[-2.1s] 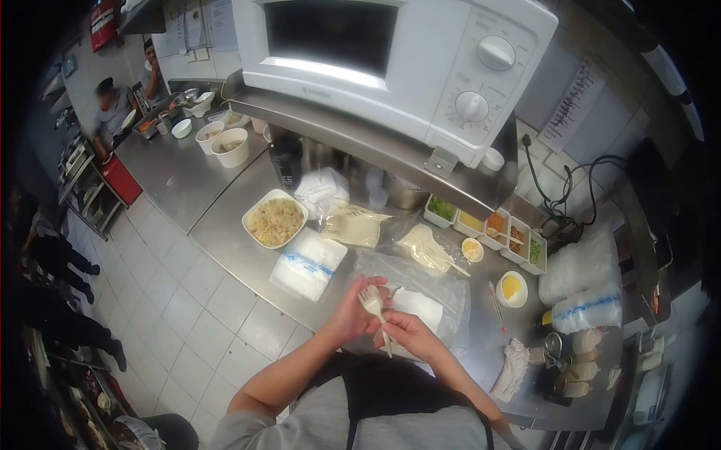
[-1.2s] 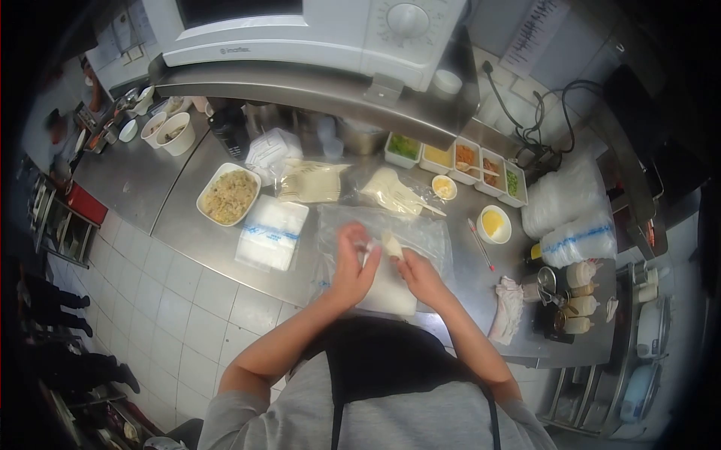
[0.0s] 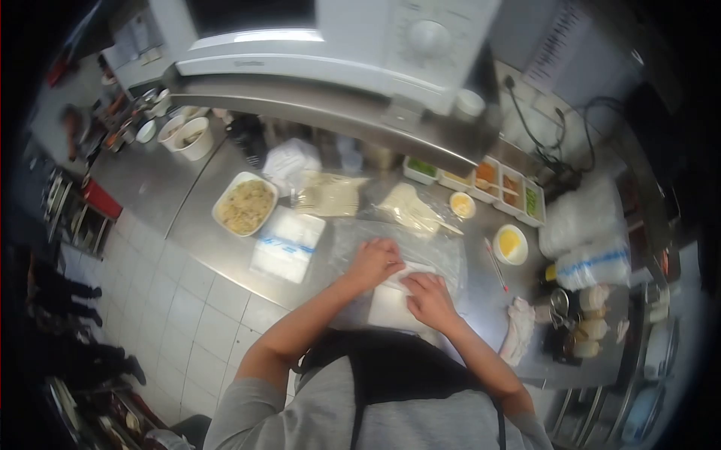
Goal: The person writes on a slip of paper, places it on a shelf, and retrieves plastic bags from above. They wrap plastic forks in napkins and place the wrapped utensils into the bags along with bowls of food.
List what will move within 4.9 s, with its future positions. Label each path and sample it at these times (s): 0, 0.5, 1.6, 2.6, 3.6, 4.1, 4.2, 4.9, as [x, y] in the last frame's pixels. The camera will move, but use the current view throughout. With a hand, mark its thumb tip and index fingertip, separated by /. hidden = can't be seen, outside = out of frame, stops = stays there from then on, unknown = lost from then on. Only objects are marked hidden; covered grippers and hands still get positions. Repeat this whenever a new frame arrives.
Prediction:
white paper napkin: [407, 276] [401, 293] [391, 286] [408, 301] [534, 328] [544, 359] [535, 352] [412, 285]
left hand: [400, 267]/[399, 262] [377, 288]/[397, 265] [386, 278]/[389, 276] [395, 291]/[395, 287] [490, 340]/[495, 337] [508, 340]/[514, 326] [496, 319]/[498, 293] [238, 222]/[244, 219]
right hand: [415, 296]/[406, 284] [416, 287]/[405, 267] [407, 286]/[411, 282] [514, 339]/[524, 335] [532, 349]/[532, 337] [543, 375]/[544, 363] [536, 366]/[535, 354] [422, 305]/[413, 293]

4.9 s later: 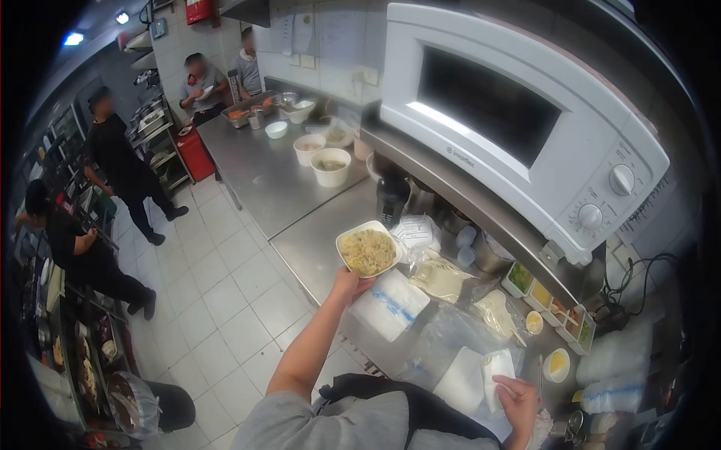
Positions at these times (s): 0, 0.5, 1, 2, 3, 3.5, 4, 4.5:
white paper napkin: [498, 373] [487, 366] [421, 323] [400, 316] [412, 308] [398, 306] [409, 301] [447, 309]
square bowl of fried rice: [367, 250] [337, 204] stops
clear plastic bag: hidden hidden hidden hidden [390, 304] [373, 271] [349, 229] [421, 295]
left hand: [360, 267]/[364, 266] [384, 306]/[383, 289] [391, 304]/[393, 300] [388, 319]/[388, 314] [401, 324]/[389, 322] [356, 255]/[359, 267] [345, 201]/[348, 207] [406, 312]/[412, 293]
right hand: [500, 390]/[497, 379] [490, 380]/[486, 368] [420, 330]/[423, 325] [397, 310]/[398, 305] [407, 316]/[411, 308] [397, 313]/[400, 307] [406, 307]/[406, 303] [456, 299]/[450, 304]

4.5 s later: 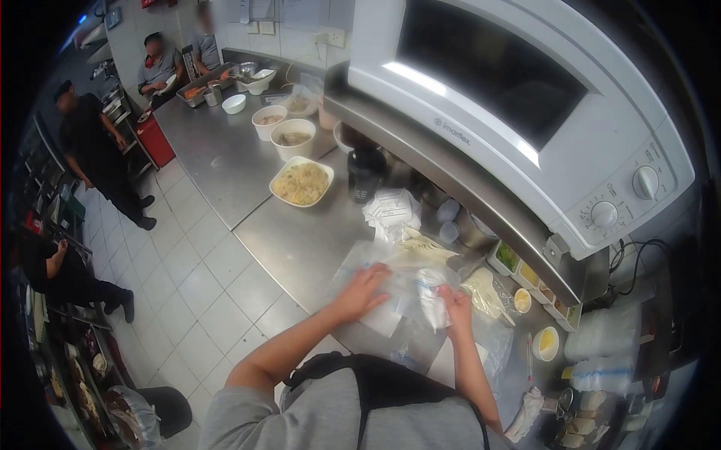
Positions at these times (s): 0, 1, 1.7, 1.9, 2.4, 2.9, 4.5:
white paper napkin: [433, 297] [470, 331] [421, 339] [422, 343] [428, 353] [390, 313] [353, 288]
clear plastic bag: [403, 283] [417, 316] [405, 346] [397, 335] [402, 359] [399, 343] [369, 317]
left hand: [389, 305]/[394, 283] [372, 275]/[374, 279] [405, 334]/[391, 330] [383, 321]/[373, 317] [394, 327]/[391, 322] [428, 346]/[436, 322] [384, 317]/[384, 294]
right hand: [443, 287]/[436, 290] [482, 319]/[476, 320] [419, 328]/[421, 324] [419, 331]/[422, 327] [428, 358]/[425, 345] [406, 321]/[388, 312] [367, 306]/[358, 291]

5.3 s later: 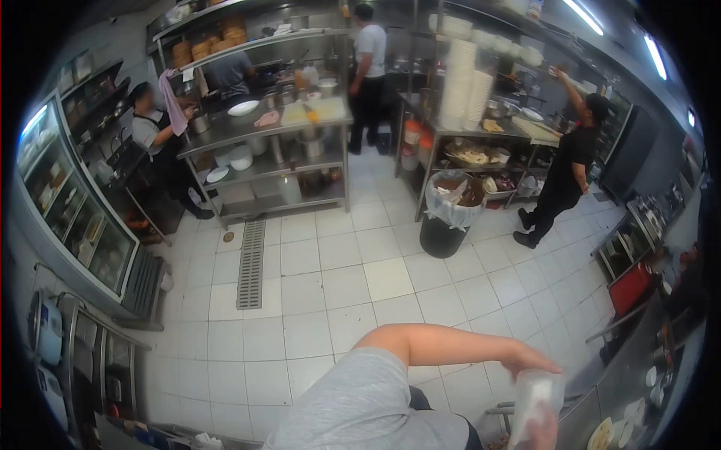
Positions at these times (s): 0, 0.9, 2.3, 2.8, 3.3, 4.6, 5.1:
white paper napkin: [537, 403] outside outside outside outside stops
blue-striped pack of plastic bags: outside outside outside outside [571, 442] stops
clear plastic bag: [536, 407] outside outside outside outside outside outside
left hand: [550, 379]/[557, 370] outside outside outside outside outside outside
right hand: [537, 424]/[540, 408] outside outside outside outside outside outside

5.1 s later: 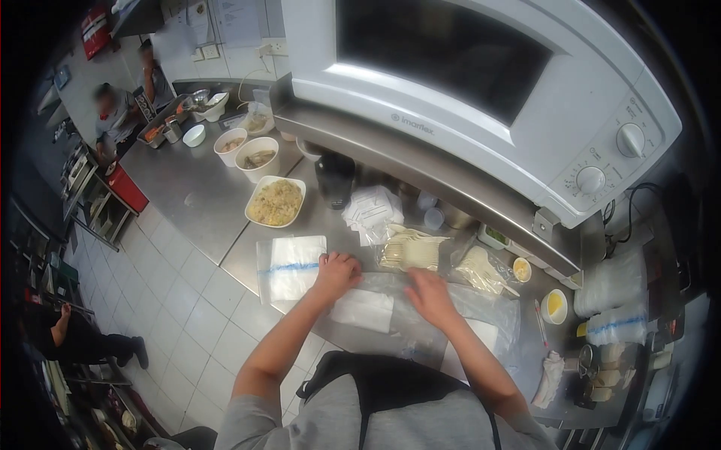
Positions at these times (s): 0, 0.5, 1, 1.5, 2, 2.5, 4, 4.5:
white paper napkin: [363, 309] [356, 310] [349, 310] [342, 311] [342, 306] [342, 306] [373, 300] [379, 327]
clear plastic bag: [377, 309] [359, 282] [343, 306] [357, 310] [352, 304] [345, 306] [374, 280] [365, 306]
left hand: [358, 278]/[356, 264] [321, 295]/[313, 291] [293, 316]/[289, 313] [325, 346]/[328, 338] [309, 311]/[309, 314] [304, 312]/[303, 304] [352, 290]/[354, 289] [363, 306]/[371, 294]
right hand: [411, 289]/[418, 264] [411, 282]/[412, 275] [393, 283]/[390, 275] [406, 309]/[402, 308] [389, 279]/[395, 280] [389, 278]/[391, 275] [386, 294]/[380, 269] [371, 322]/[368, 310]

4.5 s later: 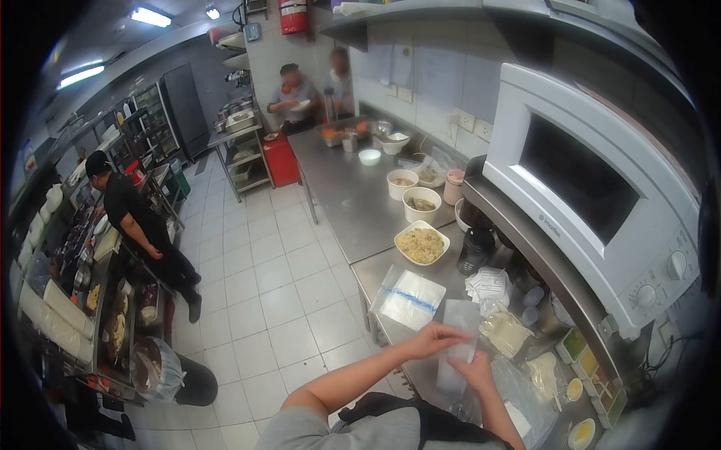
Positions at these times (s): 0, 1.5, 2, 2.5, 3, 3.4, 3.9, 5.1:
white paper napkin: [454, 369] [464, 371] [454, 378] [453, 378] [455, 362] [451, 369] [451, 367] outside
clear plastic bag: [456, 346] [464, 351] [455, 357] [454, 357] [460, 342] [454, 361] [452, 365] outside
left hand: [457, 343]/[467, 338] [464, 334]/[465, 338] [459, 347]/[455, 352] [455, 319]/[454, 320] [461, 341]/[463, 344] [455, 345]/[458, 346] [443, 342]/[449, 348] outside
right hand: [452, 361]/[453, 353] [461, 363]/[460, 357] [450, 372]/[451, 367] [448, 373]/[448, 368] [452, 361]/[453, 354] [470, 350]/[469, 349] [475, 358]/[469, 358] outside/[538, 447]

